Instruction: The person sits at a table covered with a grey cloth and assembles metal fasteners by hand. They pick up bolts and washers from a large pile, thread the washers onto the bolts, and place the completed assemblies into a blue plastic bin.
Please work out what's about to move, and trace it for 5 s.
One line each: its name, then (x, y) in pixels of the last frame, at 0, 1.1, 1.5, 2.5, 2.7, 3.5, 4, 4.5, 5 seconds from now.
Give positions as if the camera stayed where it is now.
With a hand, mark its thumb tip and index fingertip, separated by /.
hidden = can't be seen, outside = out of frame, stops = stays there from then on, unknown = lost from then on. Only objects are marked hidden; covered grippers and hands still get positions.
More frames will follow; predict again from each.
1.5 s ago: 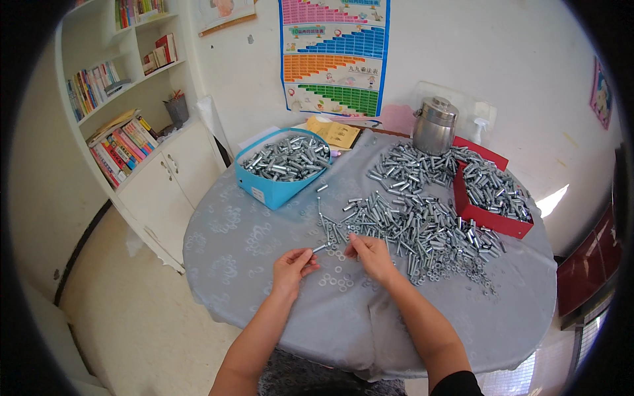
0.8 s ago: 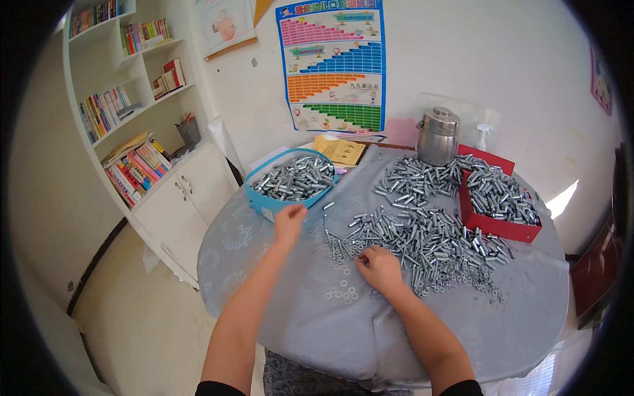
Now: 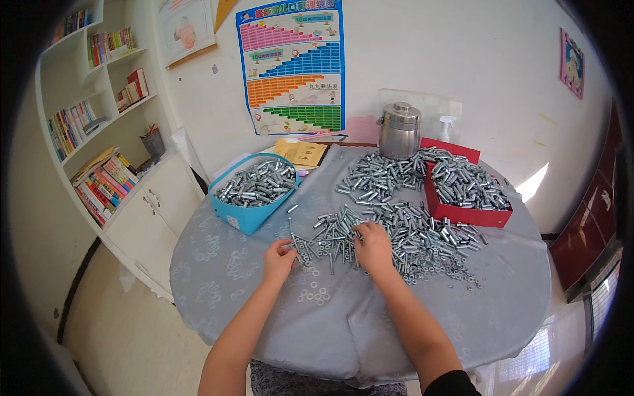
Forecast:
silver bolt: (289, 246) (302, 264) (305, 269) (291, 274) (297, 275) (303, 265) (289, 257) (294, 258) (298, 261)
silver metal sleeve: hidden (336, 242) (312, 262) (290, 274) (294, 276) (303, 265) (289, 257) (293, 259) (298, 261)
left hand: (296, 250)/(292, 243) (300, 267)/(305, 261) (302, 267)/(308, 265) (287, 263)/(291, 271) (288, 262)/(295, 273) (291, 263)/(298, 265) (281, 260)/(286, 259) (284, 261)/(288, 260) (287, 263)/(292, 263)
right hand: (357, 239)/(358, 229) (341, 241)/(339, 231) (319, 262)/(315, 251) (317, 288)/(320, 281) (312, 277)/(314, 273) (314, 263)/(314, 259) (312, 269)/(311, 261) (311, 259)/(313, 257) (308, 258)/(308, 254)

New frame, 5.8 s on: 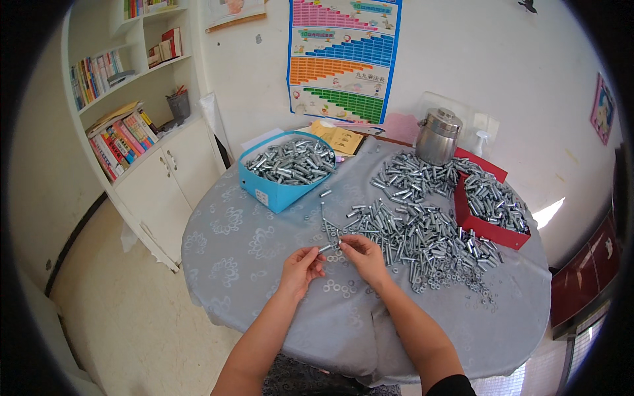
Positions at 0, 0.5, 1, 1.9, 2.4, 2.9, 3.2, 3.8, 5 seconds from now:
silver bolt: (326, 248) (333, 254) (324, 249) (302, 235) hidden hidden hidden hidden hidden
silver metal sleeve: (325, 248) (331, 254) (322, 249) (301, 236) hidden hidden hidden hidden hidden
silver bolt: hidden hidden hidden hidden hidden hidden (315, 229) (318, 244) (328, 240)
left hand: (315, 249)/(318, 250) (320, 251)/(324, 253) (313, 249)/(316, 251) (295, 235)/(296, 236) (311, 209)/(307, 204) (323, 229)/(317, 227) (317, 230)/(312, 231) (318, 242)/(314, 234) (314, 240)/(315, 240)
right hand: (342, 247)/(341, 241) (346, 245)/(344, 256) (348, 241)/(337, 249) (351, 251)/(357, 246) (348, 250)/(352, 246) (350, 248)/(352, 246) (375, 235)/(373, 227) (403, 231)/(410, 227) (349, 242)/(348, 234)

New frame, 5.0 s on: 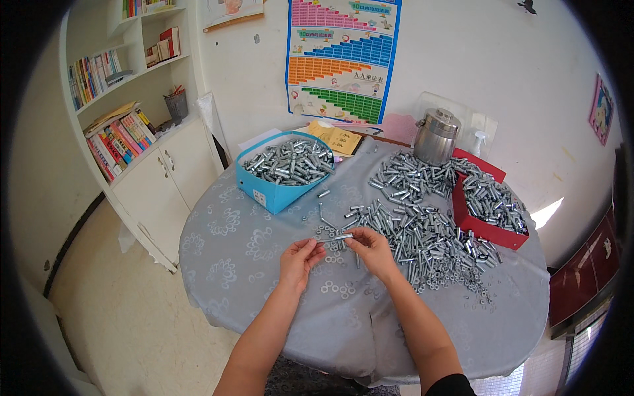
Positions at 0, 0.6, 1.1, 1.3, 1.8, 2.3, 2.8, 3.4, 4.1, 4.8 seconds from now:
silver metal sleeve: (343, 237) (319, 238) (323, 239) (322, 239) (324, 241) (331, 247) (325, 244) (327, 246) (329, 246) (324, 244)
right hand: (347, 243)/(346, 235) (342, 256)/(346, 250) (345, 267)/(347, 257) (345, 269)/(345, 257) (342, 263)/(342, 252) (347, 242)/(346, 237) (354, 245)/(355, 240) (354, 245)/(356, 242) (343, 245)/(343, 242) (342, 254)/(345, 247)

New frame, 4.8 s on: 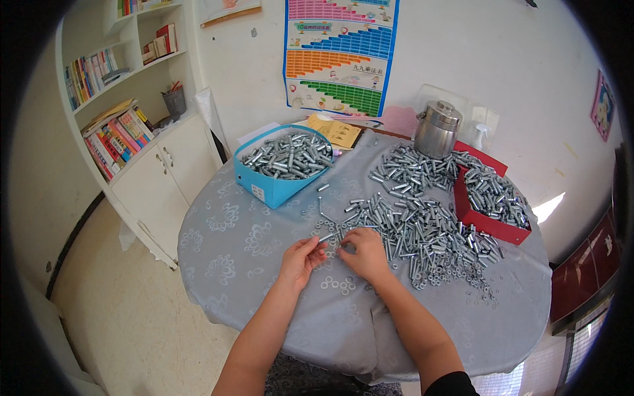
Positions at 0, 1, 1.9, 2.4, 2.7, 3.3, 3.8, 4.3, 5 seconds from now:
silver bolt: (326, 238) (334, 239) (297, 220) hidden hidden hidden hidden hidden hidden
silver metal sleeve: (324, 239) (331, 240) (296, 221) hidden hidden hidden hidden hidden hidden
silver metal sleeve: hidden hidden hidden hidden hidden hidden (386, 226) (362, 232) (333, 248)
left hand: (315, 238)/(317, 240) (320, 239)/(321, 241) (290, 224)/(289, 225) (288, 174)/(283, 168) (342, 243)/(339, 235) (327, 247)/(325, 243) (317, 244)/(316, 241) (318, 242)/(318, 240) (326, 248)/(328, 243)
right hand: (342, 249)/(345, 242) (352, 233)/(348, 237) (346, 251)/(343, 242) (347, 246)/(345, 238) (361, 235)/(358, 228) (387, 228)/(390, 216) (384, 228)/(389, 223) (361, 235)/(360, 225) (340, 255)/(332, 238)

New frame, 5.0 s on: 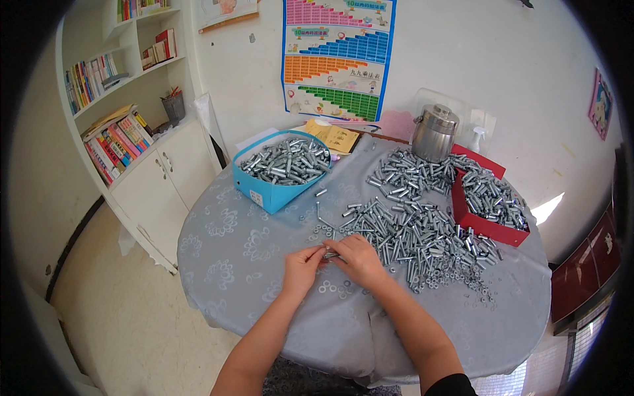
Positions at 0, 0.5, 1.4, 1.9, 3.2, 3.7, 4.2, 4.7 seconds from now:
silver bolt: (325, 248) (309, 239) (318, 245) (318, 246) (327, 245) (305, 233) (312, 234) (317, 239)
silver metal sleeve: (331, 252) (309, 239) (318, 245) (318, 246) (326, 245) (305, 233) (311, 234) (316, 239)
left hand: (324, 252)/(326, 247) (303, 240)/(308, 237) (310, 245)/(316, 242) (311, 245)/(316, 243) (316, 246)/(321, 246) (296, 237)/(300, 236) (302, 239)/(306, 238) (307, 241)/(313, 243)
right hand: (337, 259)/(330, 242) (342, 259)/(346, 252) (339, 265)/(340, 252) (339, 267)/(342, 252) (336, 245)/(335, 240) (329, 253)/(329, 245) (328, 235)/(329, 233) (330, 226)/(328, 228)

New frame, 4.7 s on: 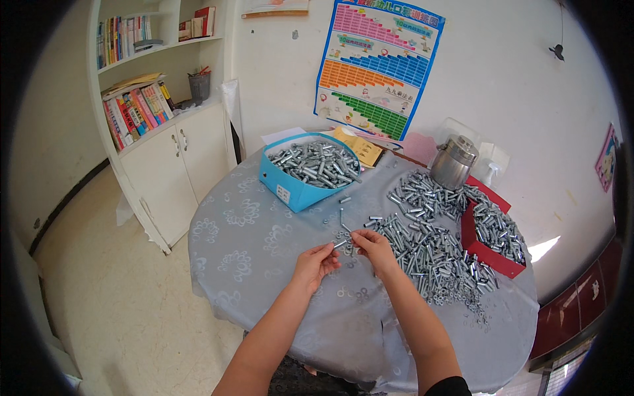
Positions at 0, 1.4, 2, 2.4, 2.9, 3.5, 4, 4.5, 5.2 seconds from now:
silver bolt: (340, 245) (348, 248) (351, 253) (341, 247) (332, 241) hidden hidden hidden hidden
silver metal sleeve: (339, 245) (346, 249) (349, 253) (340, 247) (331, 241) hidden hidden hidden hidden
silver bolt: hidden hidden hidden hidden hidden hidden hidden (354, 237) (352, 251)
silver metal sleeve: hidden hidden hidden hidden hidden hidden hidden (394, 225) (362, 242)
left hand: (330, 245)/(334, 247) (335, 246)/(339, 250) (341, 250)/(344, 254) (333, 246)/(335, 249) (323, 242)/(326, 241) (319, 171)/(313, 166) (364, 224)/(361, 220) (356, 242)/(355, 236) (353, 257)/(352, 250)
right hand: (355, 234)/(351, 235) (361, 251)/(363, 241) (369, 245)/(362, 253) (367, 246)/(357, 254) (388, 242)/(387, 249) (368, 256)/(373, 256) (370, 265)/(372, 260) (391, 231)/(393, 224) (364, 246)/(365, 237)

